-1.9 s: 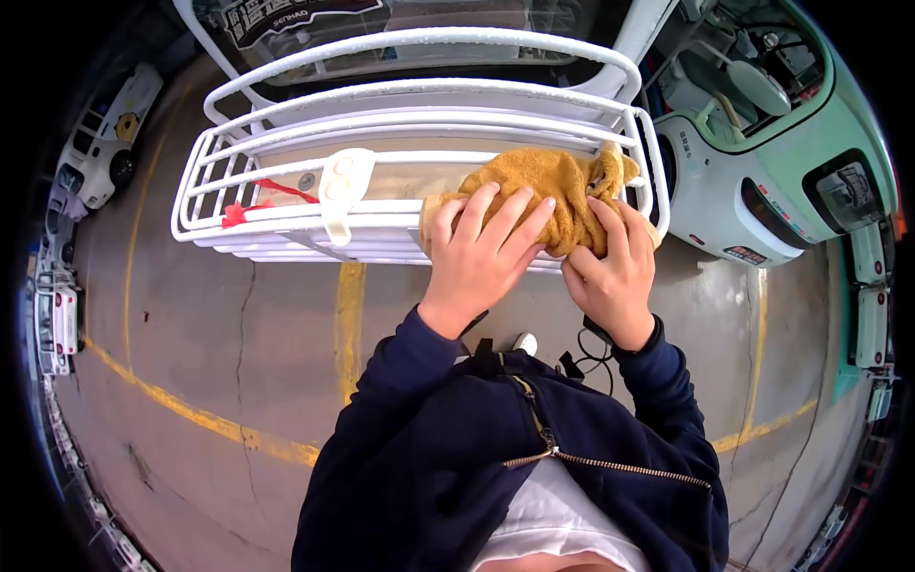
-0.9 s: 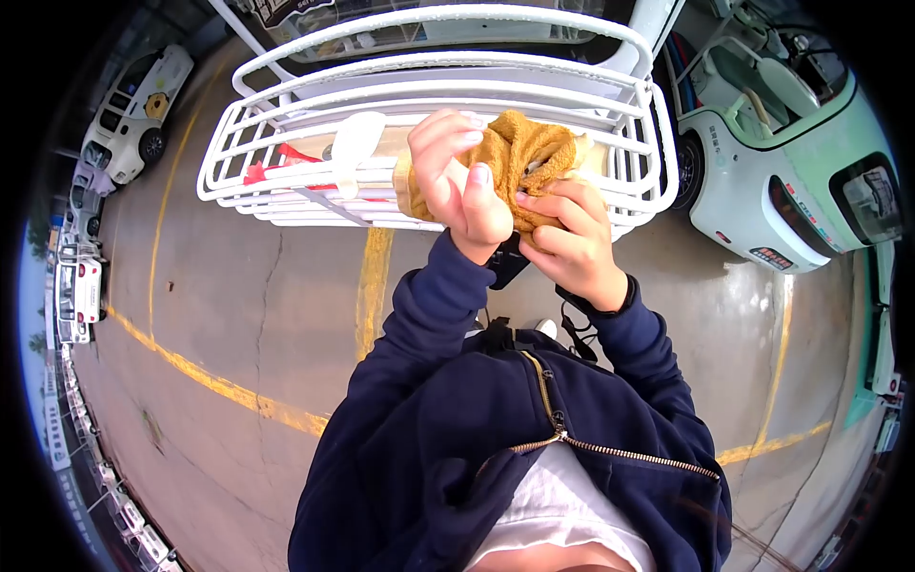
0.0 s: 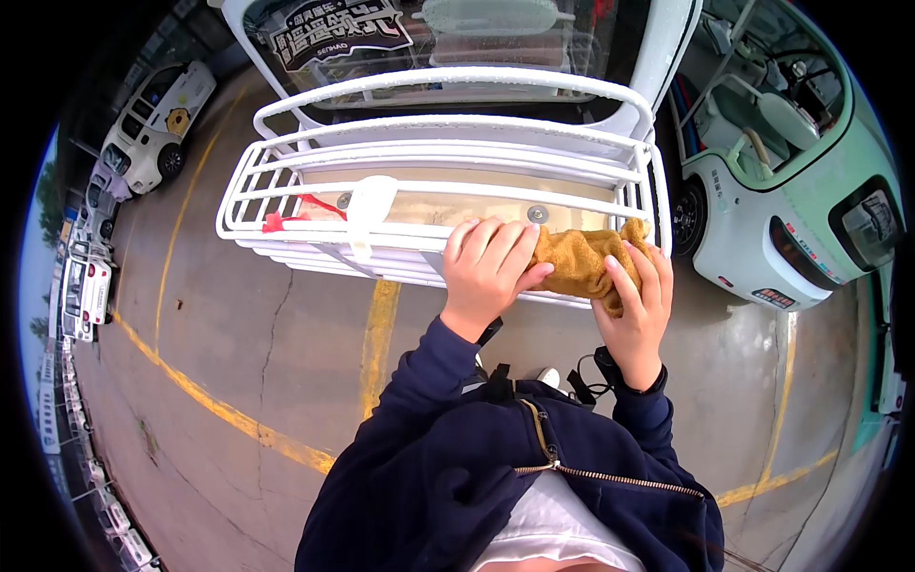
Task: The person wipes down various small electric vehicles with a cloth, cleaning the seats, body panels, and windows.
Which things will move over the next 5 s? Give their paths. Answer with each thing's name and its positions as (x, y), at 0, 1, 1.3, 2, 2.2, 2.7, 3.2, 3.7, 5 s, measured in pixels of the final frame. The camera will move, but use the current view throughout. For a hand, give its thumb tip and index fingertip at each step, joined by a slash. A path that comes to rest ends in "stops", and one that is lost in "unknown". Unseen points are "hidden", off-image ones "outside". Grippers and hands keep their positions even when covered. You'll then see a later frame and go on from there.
mustard yellow cleaning cloth: (583, 262) (586, 277) (636, 310) (742, 351) (769, 327) (811, 294) (835, 270) (867, 225) (847, 230)
left hand: (546, 259)/(528, 229) (555, 304)/(556, 274) (607, 328)/(619, 296) (731, 353)/(743, 349) (763, 326)/(773, 321) (808, 295)/(815, 295) (830, 270)/(833, 266) (862, 224)/(865, 210) (839, 238)/(840, 222)
right hand: (601, 292)/(606, 269) (623, 323)/(617, 312) (670, 354)/(673, 342) (738, 375)/(750, 363) (759, 344)/(778, 339) (812, 324)/(815, 320) (841, 297)/(844, 295) (867, 238)/(881, 233) (852, 241)/(860, 228)

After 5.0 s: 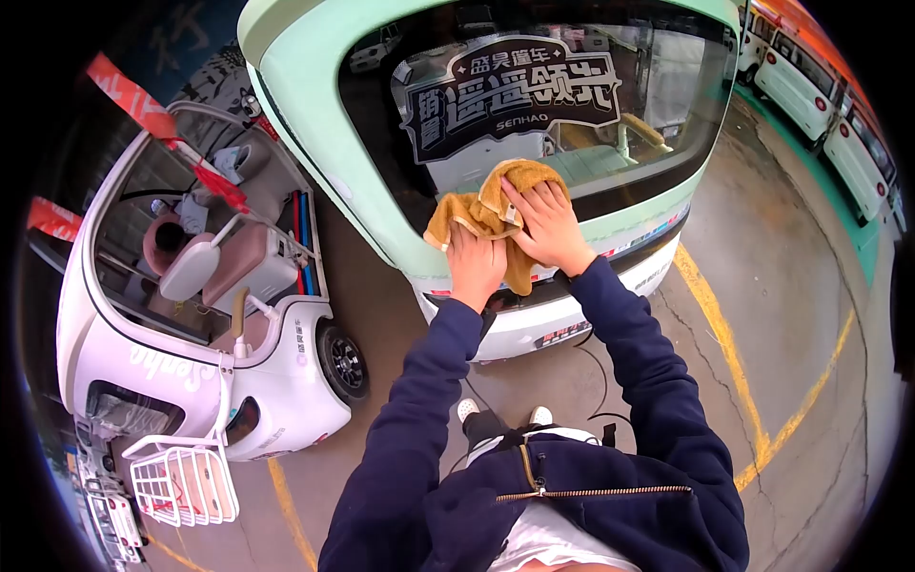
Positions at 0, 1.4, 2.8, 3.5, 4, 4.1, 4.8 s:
mustard yellow cleaning cloth: (492, 212) (502, 306) (500, 300) (578, 282) (628, 266) (633, 264) (708, 198)
left hand: (503, 235)/(483, 205) (497, 345)/(482, 320) (489, 310)/(490, 299) (566, 289)/(565, 284) (618, 267)/(614, 270) (624, 267)/(618, 268) (705, 201)/(700, 199)
right hand: (513, 220)/(502, 178) (522, 312)/(502, 289) (519, 322)/(505, 297) (593, 294)/(581, 280) (643, 273)/(635, 260) (646, 271)/(638, 259) (720, 217)/(708, 198)

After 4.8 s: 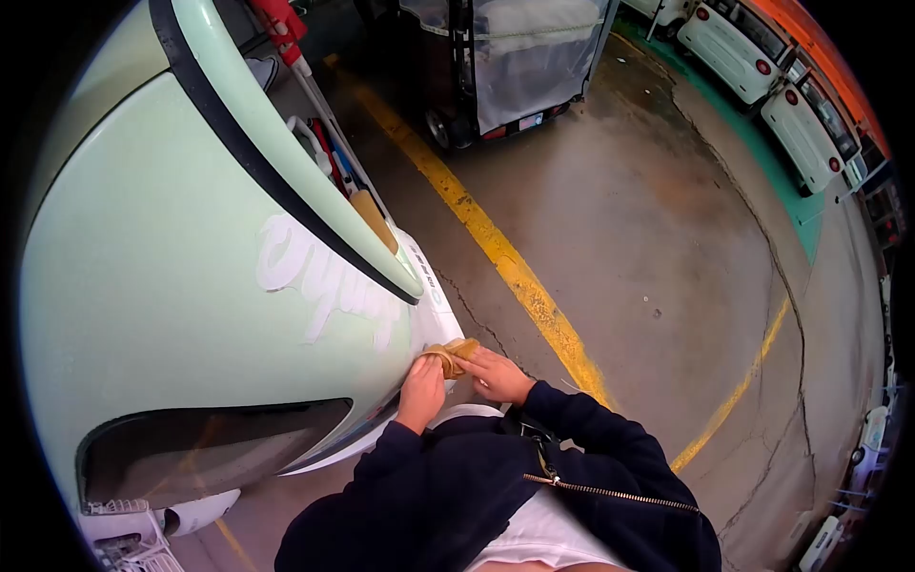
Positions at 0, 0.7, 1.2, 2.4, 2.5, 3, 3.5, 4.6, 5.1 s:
mustard yellow cleaning cloth: (453, 356) (535, 175) (472, 183) (366, 236) (368, 236) (369, 231) (363, 144) (372, 227) (368, 223)
left hand: (439, 374)/(436, 362) (525, 172)/(512, 161) (470, 163)/(455, 161) (386, 231)/(362, 253) (387, 230)/(363, 255) (370, 201)/(355, 208) (371, 148)/(356, 148) (395, 253)/(368, 260) (393, 253)/(367, 261)
right hand: (475, 383)/(450, 360) (555, 186)/(547, 155) (490, 200)/(484, 193) (383, 227)/(348, 232) (384, 226)/(350, 233) (367, 188)/(352, 201) (345, 136)/(334, 139) (349, 212)/(347, 222) (354, 196)/(344, 207)

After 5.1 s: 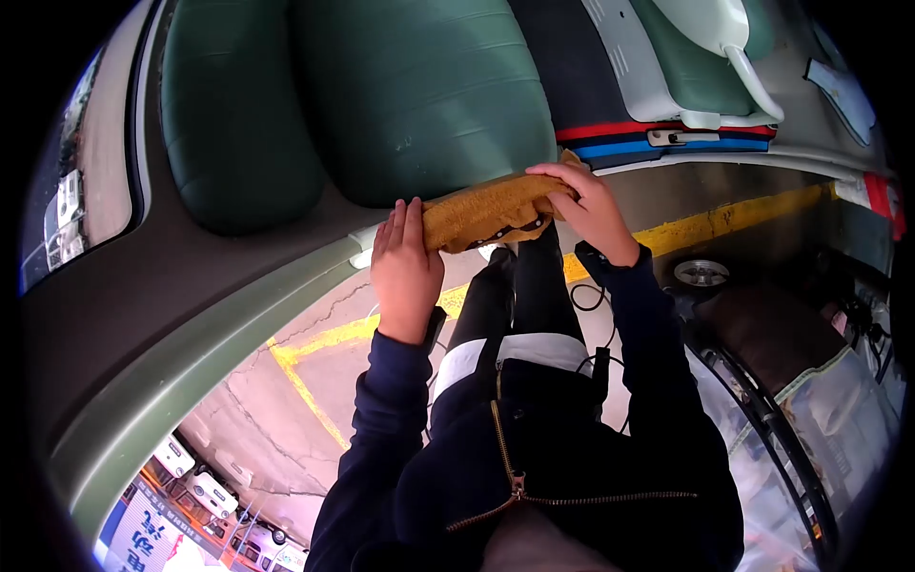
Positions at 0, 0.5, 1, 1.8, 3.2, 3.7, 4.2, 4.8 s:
mustard yellow cleaning cloth: (483, 212) (455, 54) (434, 61) (383, 25) (497, 100) (401, 148) (340, 91) (447, 138)
left hand: (419, 245)/(413, 200) (367, 110)/(380, 53) (405, 103)/(378, 59) (416, 52)/(383, 44) (447, 160)/(417, 98) (425, 181)/(387, 164) (430, 203)/(423, 178) (463, 194)/(455, 174)
right hand: (552, 193)/(534, 170) (539, 20)/(503, 3) (474, 94)/(450, 59) (399, 25)/(384, 14) (541, 113)/(531, 65) (406, 153)/(380, 136) (331, 118)/(322, 112) (463, 158)/(443, 147)

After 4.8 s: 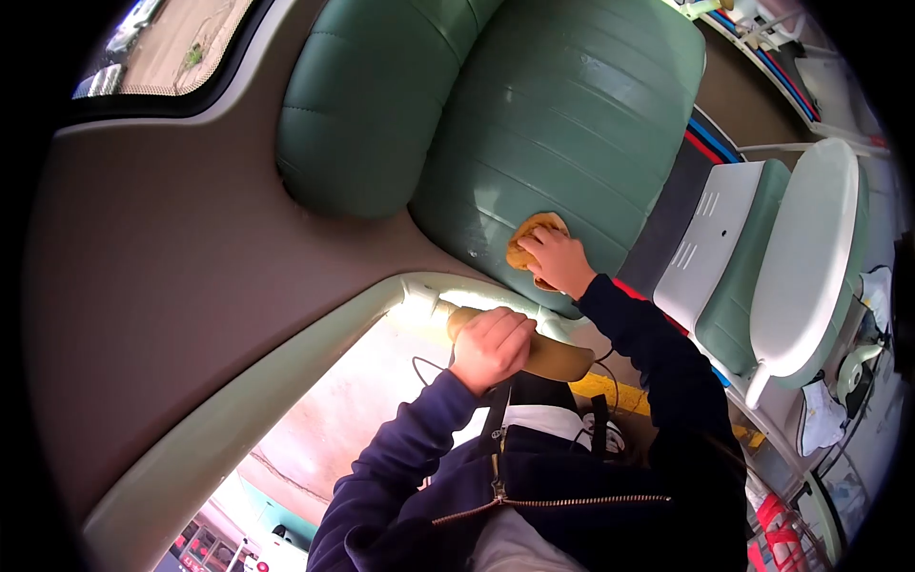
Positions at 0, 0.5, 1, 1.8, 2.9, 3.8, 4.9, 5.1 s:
mustard yellow cleaning cloth: (532, 240) (597, 400) (539, 523) outside (490, 567) (502, 546) (206, 498) (280, 415)
left hand: (521, 337)/(531, 324) (520, 369)/(536, 369) outside outside unknown
right hand: (528, 266)/(523, 245) (596, 405)/(617, 396) (530, 528)/(552, 525) outside (477, 564)/(492, 570) (505, 547)/(521, 548) (256, 507)/(232, 554) (300, 412)/(297, 441)

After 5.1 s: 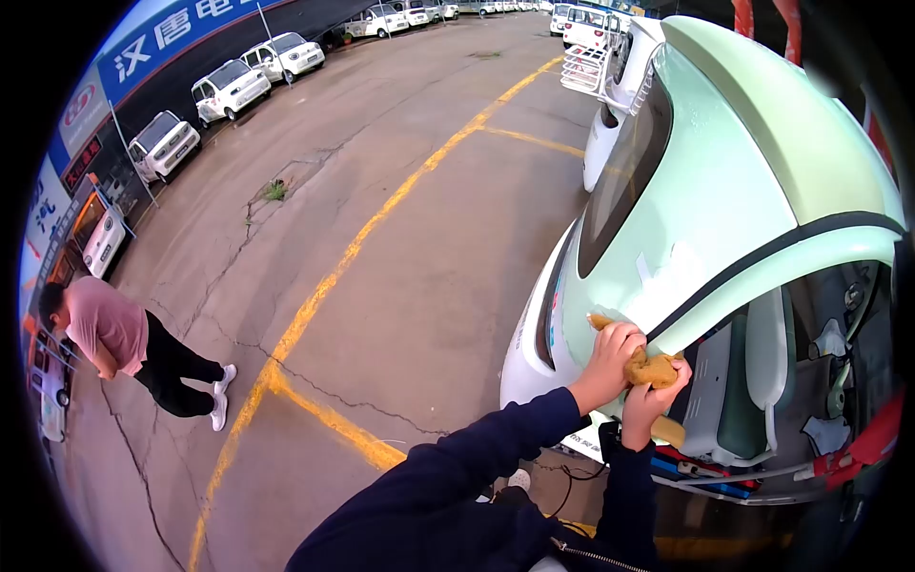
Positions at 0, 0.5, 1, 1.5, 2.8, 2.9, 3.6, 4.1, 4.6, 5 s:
mustard yellow cleaning cloth: (648, 368) (587, 416) (668, 351) (649, 352) (688, 405) (670, 408) (643, 420) stops
left hand: (638, 360)/(640, 343) (572, 406)/(575, 398) (654, 372)/(664, 324) (643, 379)/(637, 343) (639, 408)/(664, 401) (632, 413)/(653, 409) (628, 435)/(637, 399) (638, 433)/(629, 408) (641, 416)/(638, 405) (605, 428)/(625, 422)
right hand: (647, 374)/(670, 359) (583, 416)/(591, 403) (655, 362)/(699, 344) (633, 369)/(678, 358) (715, 429)/(722, 405) (687, 436)/(694, 411) (656, 406)/(668, 412) (663, 402)/(659, 413) (667, 402)/(663, 413) (649, 427)/(646, 429)

